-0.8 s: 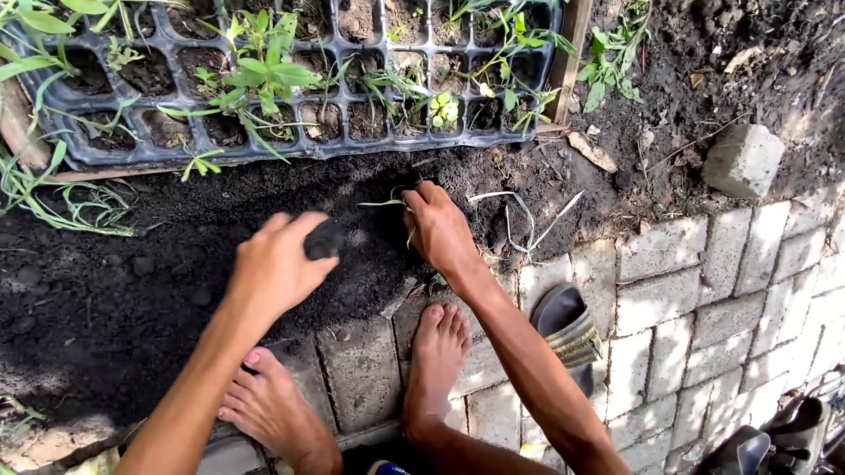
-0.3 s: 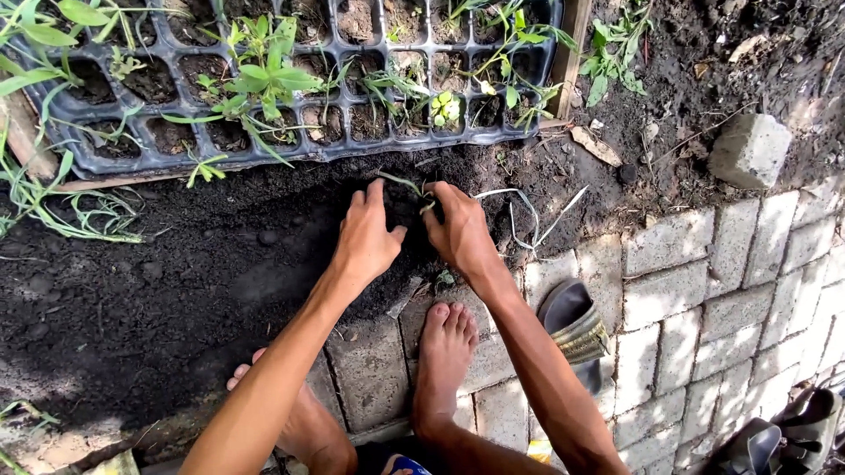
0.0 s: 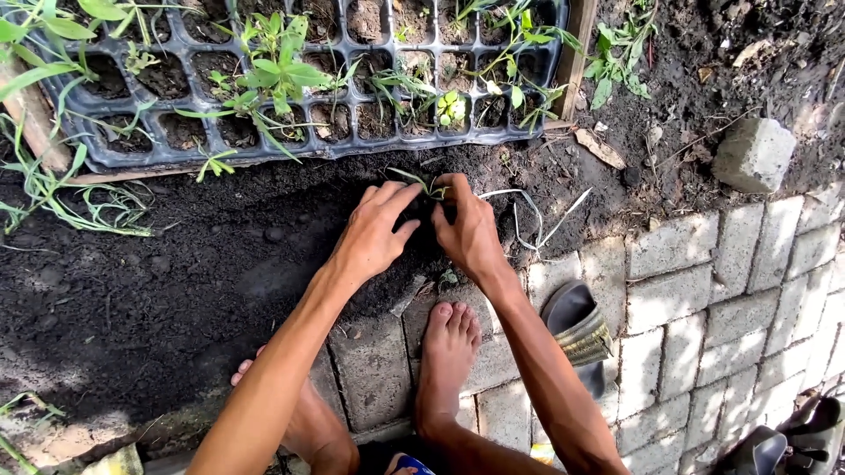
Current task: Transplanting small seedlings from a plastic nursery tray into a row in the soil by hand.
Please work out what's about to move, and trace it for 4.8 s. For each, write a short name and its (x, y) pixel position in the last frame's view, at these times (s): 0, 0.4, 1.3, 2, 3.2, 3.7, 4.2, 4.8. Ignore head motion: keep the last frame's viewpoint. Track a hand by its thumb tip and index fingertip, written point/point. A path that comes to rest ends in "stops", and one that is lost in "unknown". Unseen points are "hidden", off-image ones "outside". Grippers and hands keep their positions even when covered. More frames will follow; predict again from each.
thin green seedling: (59, 203) (59, 203) (59, 203) (59, 203) (121, 201) (296, 233) (393, 228) (404, 210)
thin green seedling: (106, 214) (106, 214) (106, 214) (106, 214) (106, 214) (106, 214) (106, 214) (162, 215)
left hand: (416, 225)/(422, 189) (420, 221)/(426, 187) (228, 287)/(196, 260) (433, 235)/(429, 182) (189, 235)/(184, 245) (320, 262)/(331, 245) (281, 284)/(218, 251) (266, 255)/(212, 233)
right hand: (438, 210)/(437, 183) (427, 216)/(429, 192) (431, 217)/(427, 204) (449, 213)/(444, 198) (280, 265)/(275, 233) (365, 263)/(351, 219) (363, 236)/(350, 221) (370, 227)/(360, 214)

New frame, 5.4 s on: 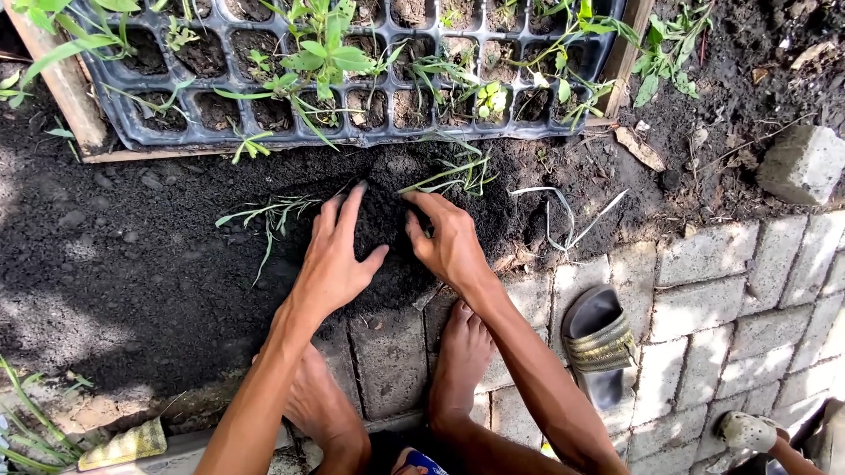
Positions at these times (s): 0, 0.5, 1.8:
thin green seedling: (436, 181) (415, 181) (419, 183)
thin green seedling: (272, 215) (272, 215) (300, 211)
left hand: (384, 251)/(362, 185) (382, 237)/(380, 189) (296, 240)/(271, 202)
right hand: (410, 220)/(402, 198) (406, 223)/(399, 199) (336, 219)/(322, 198)

